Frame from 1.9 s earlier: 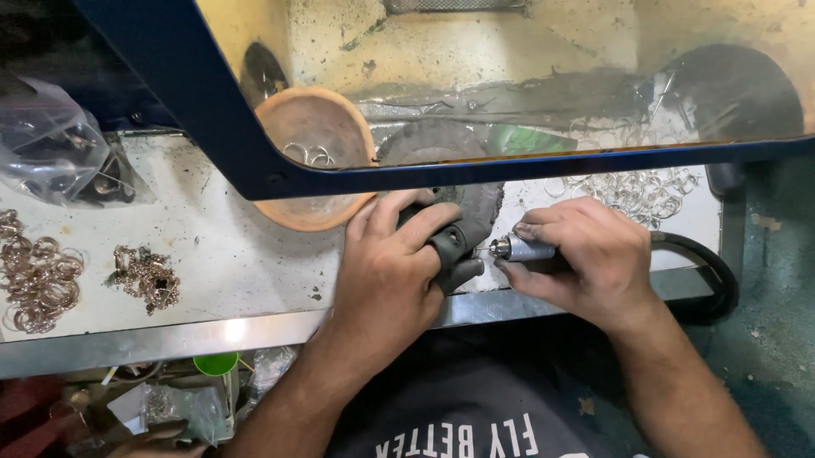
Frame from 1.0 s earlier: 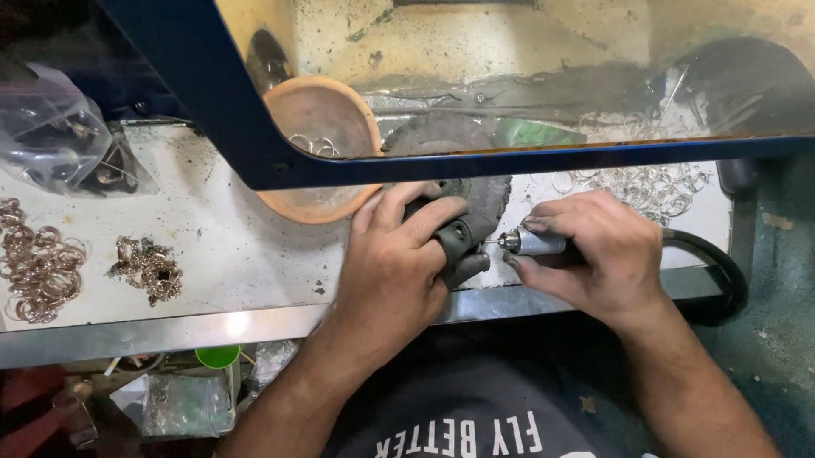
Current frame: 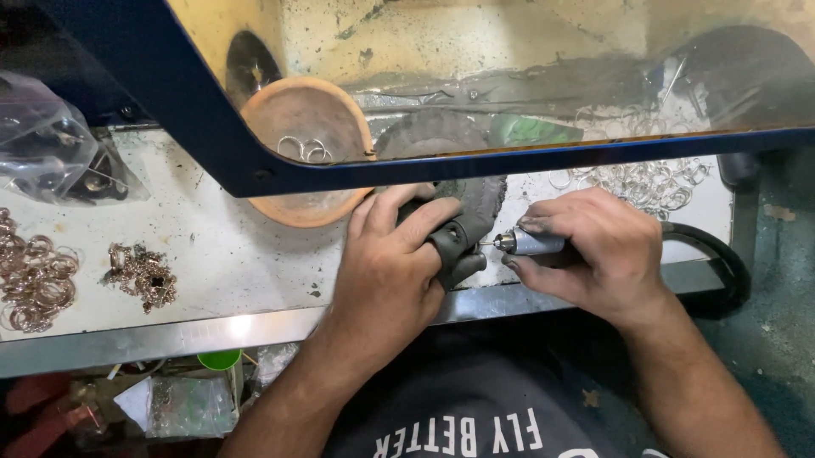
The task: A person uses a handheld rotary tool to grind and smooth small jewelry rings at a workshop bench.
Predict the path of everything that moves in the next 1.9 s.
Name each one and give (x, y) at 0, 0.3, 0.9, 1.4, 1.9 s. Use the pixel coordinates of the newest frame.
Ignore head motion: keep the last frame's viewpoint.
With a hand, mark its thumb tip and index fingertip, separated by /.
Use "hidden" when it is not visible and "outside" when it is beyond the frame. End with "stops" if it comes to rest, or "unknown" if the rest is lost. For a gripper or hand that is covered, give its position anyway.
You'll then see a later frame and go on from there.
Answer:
handheld rotary tool: (541, 242) (538, 240) (637, 241) (633, 233) (639, 242)
left hand: (467, 254)/(456, 234) (466, 252)/(457, 235) (487, 273)/(443, 256) (478, 276)/(439, 258) (350, 224)/(292, 182)
right hand: (508, 259)/(529, 224) (501, 255)/(528, 225) (592, 251)/(655, 218) (594, 233)/(643, 217) (598, 235)/(644, 223)

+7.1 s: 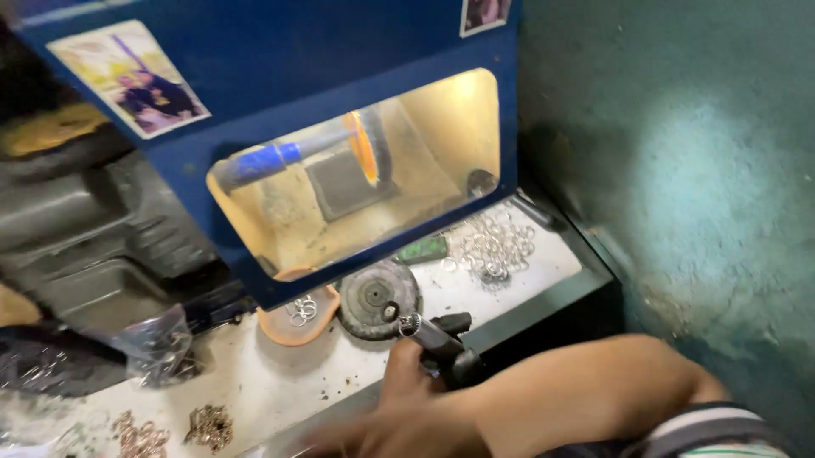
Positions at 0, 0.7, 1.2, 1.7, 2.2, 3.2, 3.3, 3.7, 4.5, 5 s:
handheld rotary tool: hidden (422, 346) (426, 350) (538, 322) (520, 309) (517, 312) (516, 313) (520, 312) (507, 338) (511, 356)

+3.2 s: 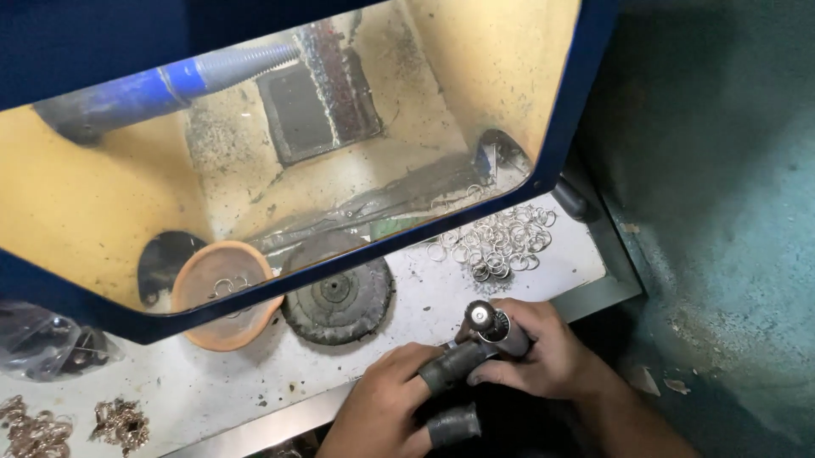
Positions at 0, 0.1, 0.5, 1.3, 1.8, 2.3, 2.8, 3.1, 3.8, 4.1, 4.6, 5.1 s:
handheld rotary tool: (508, 336) (506, 337) (511, 331) (489, 363) (489, 408) outside (483, 384) (462, 350) (510, 337) (494, 327) (552, 281) (533, 243)
left hand: (465, 420)/(462, 360) (454, 414)/(459, 361) (454, 406)/(457, 363) (431, 420)/(377, 343) (432, 421)/(378, 357) (432, 426)/(423, 346) (405, 398)/(406, 360) (403, 413)/(419, 376) (286, 419)/(278, 360) (236, 377)/(225, 359) (256, 403)/(222, 372) (371, 382)/(355, 358)
right hand: (466, 378)/(469, 339) (469, 373)/(467, 331) (474, 376)/(478, 338) (455, 402)/(457, 373) (446, 433)/(452, 406) outside/(440, 444) (441, 390)/(431, 365) (430, 377)/(433, 347) (481, 354)/(484, 327) (471, 347)/(471, 316) (519, 295)/(556, 277) (508, 257)/(536, 241)

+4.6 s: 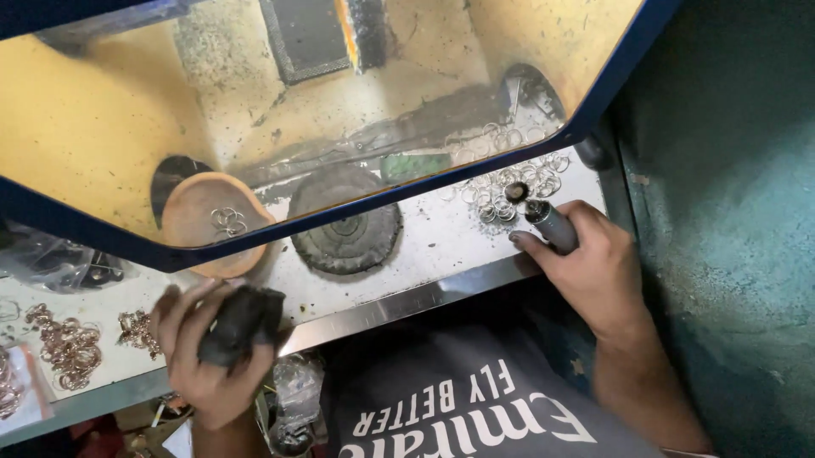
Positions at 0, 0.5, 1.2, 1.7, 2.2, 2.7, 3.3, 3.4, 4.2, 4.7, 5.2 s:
handheld rotary tool: (553, 226) (540, 187) (422, 155) (538, 190) (499, 183) (477, 168) (494, 173) (476, 189) (383, 214) (386, 218) (390, 207)
left hand: (267, 322)/(233, 294) (374, 310)/(360, 289) (373, 323)/(369, 292) (367, 325)/(364, 297) (373, 335)/(370, 304) (360, 344)/(354, 303) (364, 339)/(345, 274) (364, 336)/(344, 268) (361, 280)/(346, 257) (360, 274)/(352, 256) (357, 272)/(350, 257)
right hand: (518, 237)/(557, 223) (513, 199)/(543, 185) (437, 176)/(440, 157) (507, 208)/(540, 171) (490, 202)/(503, 174) (467, 188)/(473, 140) (480, 191)/(496, 164) (462, 216)/(470, 173) (382, 245)/(383, 196) (390, 253)/(384, 199) (380, 260)/(381, 174)

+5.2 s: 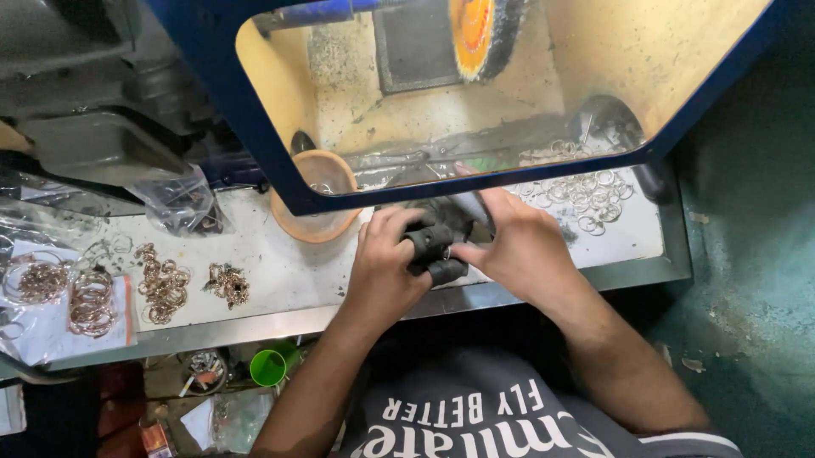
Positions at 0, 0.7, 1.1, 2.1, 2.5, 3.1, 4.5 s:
handheld rotary tool: (471, 207) (484, 206) (514, 219) (520, 217) (536, 217) (542, 209) (503, 247)
small silver ring: (447, 252) (452, 255) (450, 250) (471, 227) (472, 230) (452, 254) (459, 256)
left hand: (431, 261)/(429, 246) (422, 268)/(431, 255) (433, 264)/(434, 251) (484, 242)/(472, 218) (486, 248)/(476, 220) (444, 261)/(439, 253) (433, 266)/(443, 255)
right hand: (453, 254)/(469, 177) (457, 249)/(491, 182) (496, 240)/(515, 191) (513, 229)/(525, 202) (523, 226)/(540, 196) (539, 222)/(553, 192) (478, 258)/(494, 235)

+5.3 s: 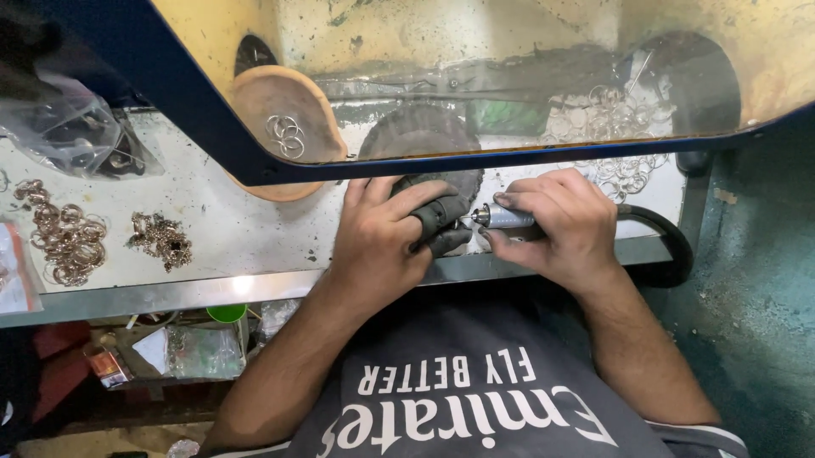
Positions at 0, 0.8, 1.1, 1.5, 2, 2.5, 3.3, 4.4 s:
handheld rotary tool: (512, 218) (513, 217) (513, 217) (511, 215) (511, 216) (515, 215) (516, 217) (530, 222)
left hand: (447, 229)/(447, 217) (433, 232)/(441, 224) (437, 230)/(440, 222) (436, 229)/(439, 221) (441, 230)/(444, 216) (430, 234)/(438, 222) stops

